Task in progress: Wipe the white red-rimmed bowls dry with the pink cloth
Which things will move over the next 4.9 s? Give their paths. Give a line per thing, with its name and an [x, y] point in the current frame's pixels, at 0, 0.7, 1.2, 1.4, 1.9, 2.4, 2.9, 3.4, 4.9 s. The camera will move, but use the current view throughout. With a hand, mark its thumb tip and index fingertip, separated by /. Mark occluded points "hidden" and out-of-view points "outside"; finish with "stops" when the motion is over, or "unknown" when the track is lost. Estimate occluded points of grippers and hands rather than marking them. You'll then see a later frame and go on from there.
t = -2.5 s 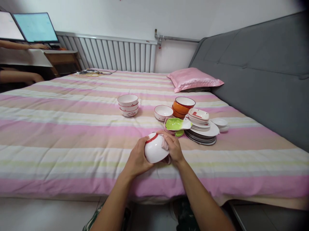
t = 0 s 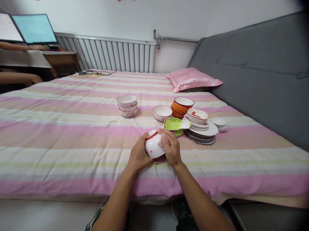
white red-rimmed bowl: [154, 144] [150, 149] [152, 147] [152, 146] [154, 146] [152, 148] [150, 150] [150, 149] [154, 147]
pink cloth: [163, 142] [156, 134] [155, 134] [158, 145] [165, 146] [156, 148] hidden hidden [162, 140]
right hand: [164, 137]/[157, 131] [154, 147]/[147, 138] [156, 143]/[149, 136] [160, 139]/[152, 133] [164, 134]/[156, 130] [157, 144]/[150, 135] [150, 149]/[144, 141] [150, 149]/[145, 139] [159, 140]/[156, 133]

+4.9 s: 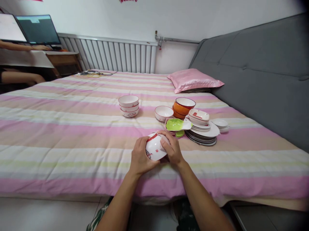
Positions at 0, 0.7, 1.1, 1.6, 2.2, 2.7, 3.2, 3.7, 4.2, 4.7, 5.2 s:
pink cloth: [164, 140] [156, 145] [160, 145] [166, 143] [169, 145] [160, 145] [161, 133] [164, 136] [162, 147] [162, 145] [164, 141]
left hand: [156, 157]/[152, 139] [153, 152]/[150, 138] [155, 151]/[151, 138] [154, 157]/[149, 133] [157, 156]/[153, 136] [156, 152]/[151, 139] [154, 158]/[151, 135] [156, 157]/[153, 136] stops
right hand: [161, 140]/[158, 133] [152, 149]/[150, 138] [155, 145]/[152, 139] [166, 137]/[161, 132] [168, 136]/[161, 133] [157, 147]/[153, 138] [163, 141]/[158, 136] [167, 140]/[161, 135] [157, 148]/[153, 139] [157, 149]/[157, 138] [160, 144]/[159, 138]

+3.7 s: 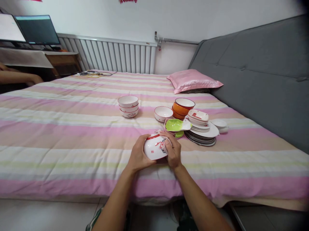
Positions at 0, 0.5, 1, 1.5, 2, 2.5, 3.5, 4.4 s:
pink cloth: [163, 136] [161, 148] [162, 145] [164, 142] [164, 146] [170, 153] [158, 148] [168, 148]
right hand: [166, 141]/[160, 135] [156, 149]/[152, 139] [157, 149]/[156, 138] [159, 145]/[158, 138] [163, 138]/[160, 134] [165, 134]/[159, 133] [161, 145]/[152, 140] [167, 136]/[158, 134]

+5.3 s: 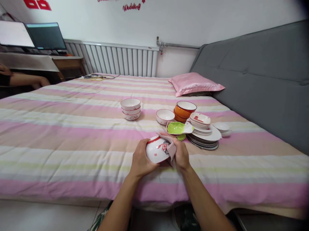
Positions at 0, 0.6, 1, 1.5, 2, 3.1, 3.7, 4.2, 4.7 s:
white red-rimmed bowl: [157, 150] [153, 150] [153, 148] [156, 150] [157, 149] [156, 150] [159, 146] [159, 144] [157, 145]
pink cloth: [171, 149] [163, 149] [162, 149] [165, 149] [168, 148] [165, 149] [171, 146] [159, 157] [154, 159]
left hand: [159, 161]/[152, 142] [157, 157]/[150, 141] [156, 157]/[149, 140] [157, 160]/[151, 141] [159, 159]/[152, 140] [157, 159]/[152, 141] [157, 155]/[149, 137] [149, 149]/[149, 150] [147, 152]/[149, 147]
right hand: [173, 139]/[160, 134] [169, 153]/[165, 137] [166, 154]/[156, 139] [164, 147]/[157, 138] [166, 144]/[160, 136] [163, 145]/[157, 138] [167, 144]/[165, 135] [165, 145]/[165, 137] [162, 144]/[160, 139]

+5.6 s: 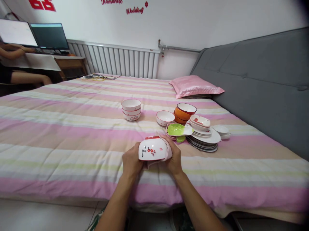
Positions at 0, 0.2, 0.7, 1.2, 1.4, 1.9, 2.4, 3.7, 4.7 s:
pink cloth: [167, 153] [165, 153] [168, 150] [160, 157] [160, 159] [166, 154] [169, 150] [166, 155] [167, 153]
left hand: [144, 152]/[143, 145] [145, 152]/[143, 146] [145, 151]/[144, 146] [147, 151]/[148, 152] [145, 152]/[147, 147] [143, 153]/[143, 147] [146, 151]/[145, 147] stops

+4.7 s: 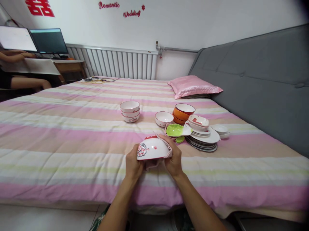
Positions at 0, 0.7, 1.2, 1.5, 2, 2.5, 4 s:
white red-rimmed bowl: [154, 148] [153, 145] [149, 144] [146, 144] [136, 141] [133, 141] [111, 141]
pink cloth: [165, 154] [169, 146] [163, 149] [158, 153] [158, 151] [165, 148] [147, 155]
right hand: [162, 149]/[160, 137] [162, 147]/[162, 135] [158, 146]/[159, 137] [154, 147]/[154, 143] [164, 142]/[159, 136] [179, 137]/[177, 137] [170, 154]/[165, 149]

